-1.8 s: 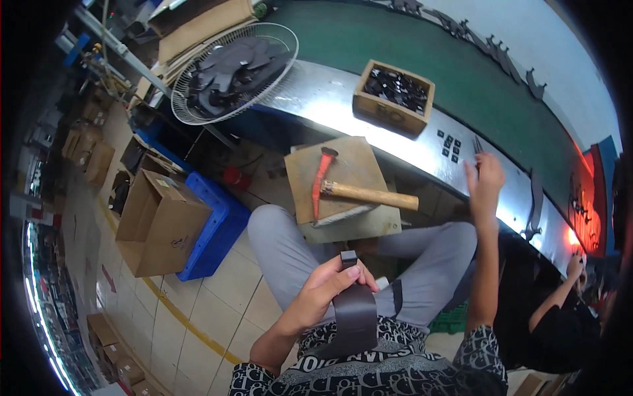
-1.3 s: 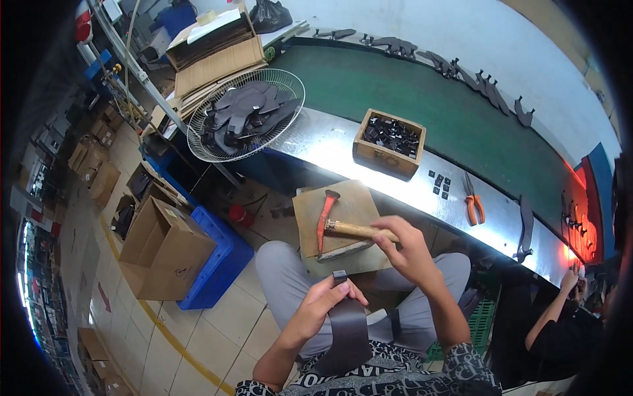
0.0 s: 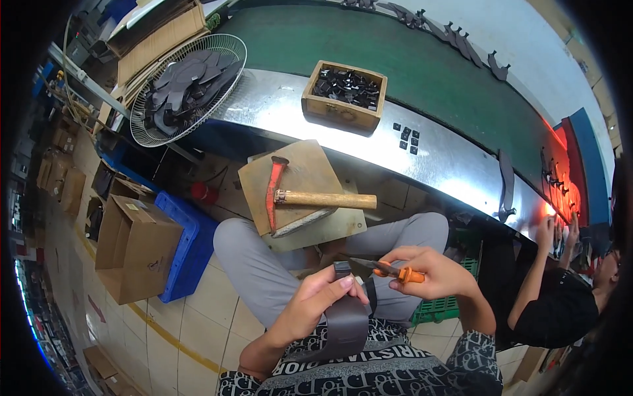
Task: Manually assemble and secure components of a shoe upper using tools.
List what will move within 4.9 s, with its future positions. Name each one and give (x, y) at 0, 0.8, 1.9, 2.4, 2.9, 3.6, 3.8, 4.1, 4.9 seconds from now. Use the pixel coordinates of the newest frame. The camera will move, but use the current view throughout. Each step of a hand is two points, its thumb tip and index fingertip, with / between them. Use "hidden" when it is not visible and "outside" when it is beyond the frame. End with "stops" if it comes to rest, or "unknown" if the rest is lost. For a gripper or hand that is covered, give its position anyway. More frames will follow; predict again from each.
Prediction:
orange-handled pliers: (386, 269) (381, 278) (457, 154) stops
red-headed hammer with wooden handle: (307, 198) (307, 198) (307, 198) (301, 198) (364, 162) (337, 162) (382, 160) (369, 150) (311, 200)
dark brown leather shoe upper with square buckle: (347, 319) (328, 333) (338, 342) (331, 341) (319, 211) (324, 218) (327, 217) (321, 219) (334, 347)
left hand: (348, 277)/(352, 291) (343, 296)/(341, 316) (345, 304)/(355, 318) (335, 302)/(348, 318) (295, 186)/(292, 183) (309, 199)/(292, 168) (311, 197)/(295, 165) (301, 194)/(297, 180) (333, 317)/(344, 319)
right hand: (396, 289)/(390, 282) (395, 294)/(383, 279) (363, 293)/(342, 279) (313, 210)/(324, 191) (373, 201)/(358, 198) (351, 187)/(357, 181) (359, 204)/(357, 185) (380, 180)/(372, 177) (325, 212)/(319, 192)

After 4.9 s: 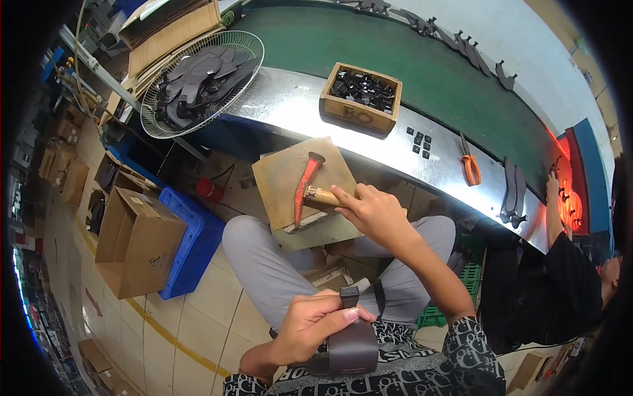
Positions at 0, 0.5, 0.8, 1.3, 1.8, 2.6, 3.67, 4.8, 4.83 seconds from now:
orange-handled pliers: (468, 159) (468, 159) (468, 159) (468, 159) (468, 159) (472, 158) (446, 296) (444, 281) (445, 281)
dark brown leather shoe upper with square buckle: (352, 344) (379, 341) (404, 325) (409, 307) (379, 320) (367, 359) (394, 346) stops
left hand: (353, 313)/(362, 316) (377, 315)/(373, 308) (399, 312)/(391, 302) (398, 317)/(406, 297) (380, 278)/(390, 283) (371, 330)/(386, 333) (400, 313)/(406, 318) (397, 309)/(401, 321) (396, 309)/(400, 320)
right hand: (341, 211)/(335, 190) (403, 238)/(391, 233) (422, 312)/(402, 290) (436, 320)/(417, 294) (489, 205)/(495, 201) (465, 158)/(468, 156) (447, 315)/(441, 302) (448, 307)/(444, 291) (449, 307)/(445, 292)

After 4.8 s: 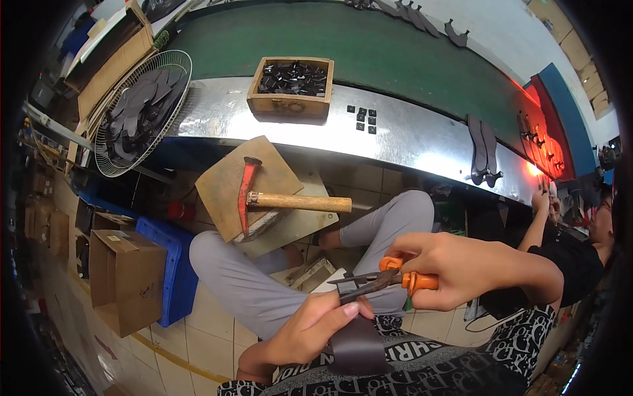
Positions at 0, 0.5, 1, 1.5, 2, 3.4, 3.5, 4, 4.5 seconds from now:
orange-handled pliers: (393, 276) (394, 281) (390, 289) (376, 286) (399, 252) (420, 133) (416, 131) stops
dark brown leather shoe upper with square buckle: (356, 345) (357, 345) (346, 354) (343, 353) (343, 360) (336, 361) stops
left hand: (351, 308)/(365, 316) (350, 310)/(361, 316) (347, 323)/(361, 330) (343, 320)/(358, 332) (342, 328)/(356, 337) (333, 327)/(353, 341) (330, 327)/(352, 339) (330, 323)/(351, 336) (334, 324)/(354, 334)
right hand: (415, 297)/(410, 279) (417, 300)/(414, 278) (410, 306)/(402, 288) (397, 301)/(385, 292) (417, 274)/(414, 267) (417, 144)/(418, 140) (414, 139)/(418, 137) (410, 137)/(413, 130) (407, 140)/(413, 129)

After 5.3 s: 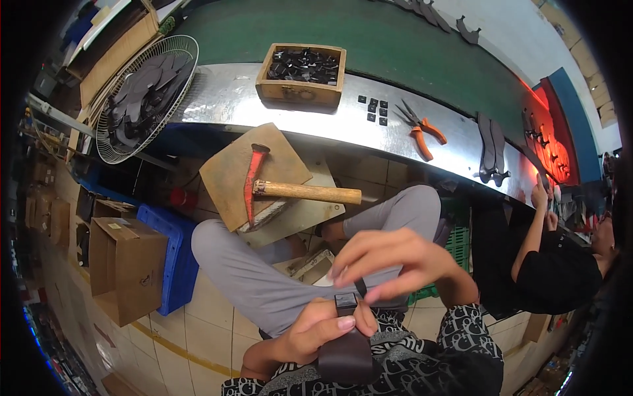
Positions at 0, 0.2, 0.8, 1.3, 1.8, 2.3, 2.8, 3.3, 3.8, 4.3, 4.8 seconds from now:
dark brown leather shoe upper with square buckle: (345, 355) (348, 359) (354, 364) (358, 363) (358, 362) (361, 362) (360, 363) (355, 359) stops
left hand: (348, 322)/(365, 335) (352, 327)/(369, 340) (357, 332)/(376, 344) (363, 334)/(378, 344) (360, 334)/(378, 340) (361, 333)/(376, 340) (360, 333)/(374, 341) (354, 328)/(371, 341) stops
right hand: (369, 297)/(348, 278) (367, 312)/(344, 297) (370, 321)/(344, 307) (378, 322)/(347, 313) (372, 326)/(348, 308) (388, 314)/(342, 320) (382, 302)/(344, 322) (385, 288)/(334, 314) (379, 280)/(331, 301) (383, 279)/(338, 299) (369, 294)/(339, 296)

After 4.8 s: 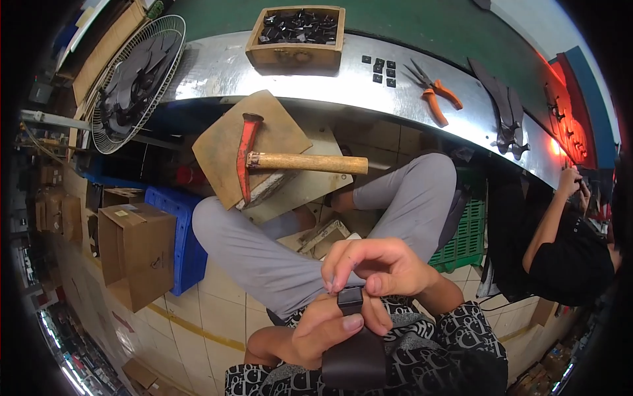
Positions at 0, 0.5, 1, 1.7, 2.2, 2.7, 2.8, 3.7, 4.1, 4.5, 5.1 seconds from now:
dark brown leather shoe upper with square buckle: (353, 356) (355, 357) (356, 357) (360, 359) (361, 361) (361, 361) (360, 361) (360, 362) (359, 361) (359, 360) (269, 270)
left hand: (353, 322)/(373, 336) (354, 322)/(375, 337) (355, 323)/(375, 333) (358, 325)/(381, 336) (357, 327)/(380, 336) (359, 328)/(379, 339) (359, 328)/(379, 339) (359, 330)/(380, 340) (356, 338)/(379, 337) (360, 327)/(380, 340) (182, 161)/(255, 167)
right hand: (370, 285)/(336, 285) (367, 290)/(335, 287) (363, 294)/(335, 289) (373, 310)/(339, 302) (374, 310)/(338, 303) unknown

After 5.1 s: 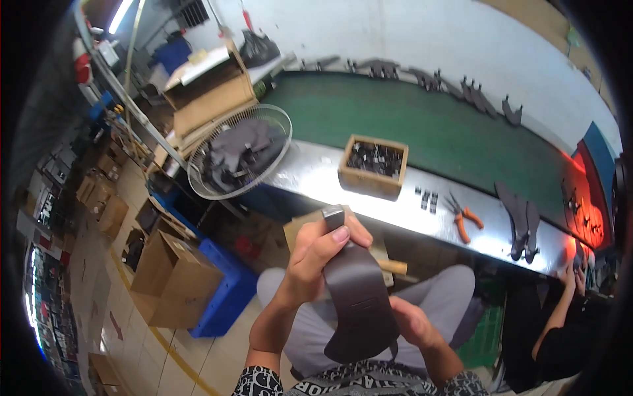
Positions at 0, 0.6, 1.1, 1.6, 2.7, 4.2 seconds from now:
dark brown leather shoe upper with square buckle: (356, 292) (434, 325) outside outside (397, 342) (395, 353)
left hand: (338, 233)/(360, 246) (499, 87)/(488, 156) unknown
right hand: (412, 323)/(369, 307) (399, 354)/(398, 339) (399, 383)/(401, 373) (398, 391)/(397, 385) outside/(390, 395) outside

